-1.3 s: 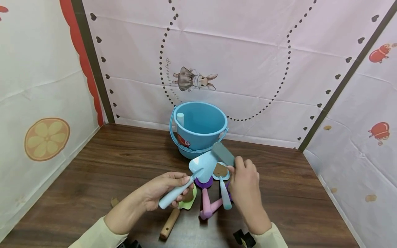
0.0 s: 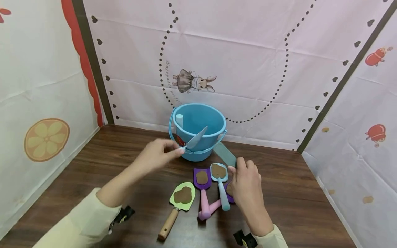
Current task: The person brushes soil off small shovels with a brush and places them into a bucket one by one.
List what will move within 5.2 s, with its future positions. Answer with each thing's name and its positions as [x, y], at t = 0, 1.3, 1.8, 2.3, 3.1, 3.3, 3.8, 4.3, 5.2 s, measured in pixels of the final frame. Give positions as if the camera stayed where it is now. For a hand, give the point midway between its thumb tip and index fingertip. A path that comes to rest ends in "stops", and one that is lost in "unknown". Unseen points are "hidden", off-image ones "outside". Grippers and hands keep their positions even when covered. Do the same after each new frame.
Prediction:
light blue plastic shovel: [190, 145] hidden [193, 107] [203, 123] stops
left hand: [177, 153] [189, 125] [192, 123] [191, 126] [166, 154] [166, 155] [174, 179] [171, 213] [165, 206]

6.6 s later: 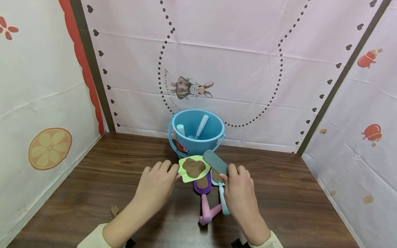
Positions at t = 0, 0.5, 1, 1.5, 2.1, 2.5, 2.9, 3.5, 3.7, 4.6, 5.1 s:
green shovel with wooden handle: [184, 170] [193, 167] [192, 161] [192, 169] [194, 165] [192, 167] [193, 172] [193, 173] [193, 174] [192, 173] [186, 167]
grey-green brush: [218, 165] [212, 169] [202, 175] [210, 171] [203, 174] [205, 174] [216, 167] [211, 171] [213, 168] [212, 168] [201, 178]
left hand: [170, 174] [180, 169] [176, 169] [180, 174] [177, 170] [177, 171] [179, 173] [180, 176] [180, 177] [176, 177] [173, 177]
right hand: [215, 174] [209, 178] [202, 184] [210, 178] [205, 181] [205, 182] [213, 177] [211, 178] [212, 177] [211, 178] [203, 186]

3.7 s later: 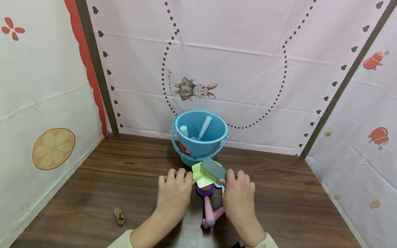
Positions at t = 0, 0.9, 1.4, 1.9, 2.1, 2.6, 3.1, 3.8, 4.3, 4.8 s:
green shovel with wooden handle: [197, 176] [196, 175] [190, 169] [190, 177] [192, 181] [192, 181] [192, 179] [191, 177] [187, 173] [185, 171]
grey-green brush: [216, 170] [216, 170] [204, 180] [205, 178] [204, 179] [202, 179] [216, 171] [223, 168] [211, 173] [208, 174]
left hand: [183, 179] [179, 178] [176, 179] [177, 182] [179, 182] [179, 182] [179, 182] [177, 179] stops
right hand: [215, 179] [215, 180] [206, 188] [207, 185] [205, 186] [203, 185] [211, 180] [219, 176] [211, 179] [207, 182]

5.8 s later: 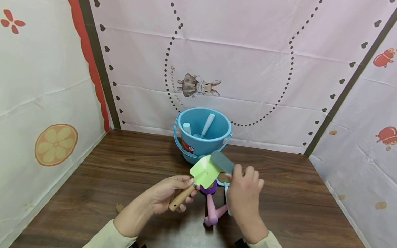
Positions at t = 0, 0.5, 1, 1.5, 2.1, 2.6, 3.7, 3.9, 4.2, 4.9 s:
green shovel with wooden handle: [197, 181] [197, 182] [199, 176] [198, 182] [199, 182] [198, 181] [198, 180] [196, 166] [198, 135] hidden
grey-green brush: [225, 164] [209, 174] [201, 181] [220, 168] [232, 161] [220, 168] [235, 160] stops
left hand: [189, 183] [189, 184] [189, 184] [190, 185] [190, 185] [190, 184] [189, 181] [187, 172] [186, 143] [192, 131]
right hand: [221, 173] [209, 180] [204, 186] [216, 177] [225, 172] [216, 177] [231, 169] stops

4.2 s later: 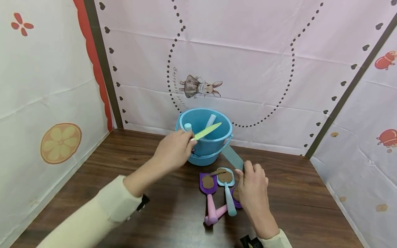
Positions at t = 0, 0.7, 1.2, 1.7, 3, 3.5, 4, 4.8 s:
purple shovel with pink handle: [210, 196] [210, 196] [210, 196] [210, 196] [210, 196] [211, 195] [207, 188] [197, 175]
left hand: [188, 143] [193, 132] [197, 131] [198, 128] [181, 160] [200, 195] [198, 200] [181, 180]

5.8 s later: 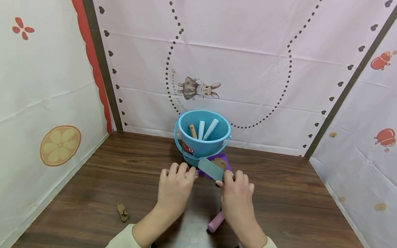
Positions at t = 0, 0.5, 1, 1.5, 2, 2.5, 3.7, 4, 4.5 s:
grey-green brush: [214, 172] [218, 171] [211, 172] [217, 170] [210, 173] [229, 164] [208, 174] [230, 164] [215, 170]
right hand: [213, 181] [218, 179] [213, 178] [218, 176] [212, 178] [227, 172] [211, 181] [226, 173] [216, 179]

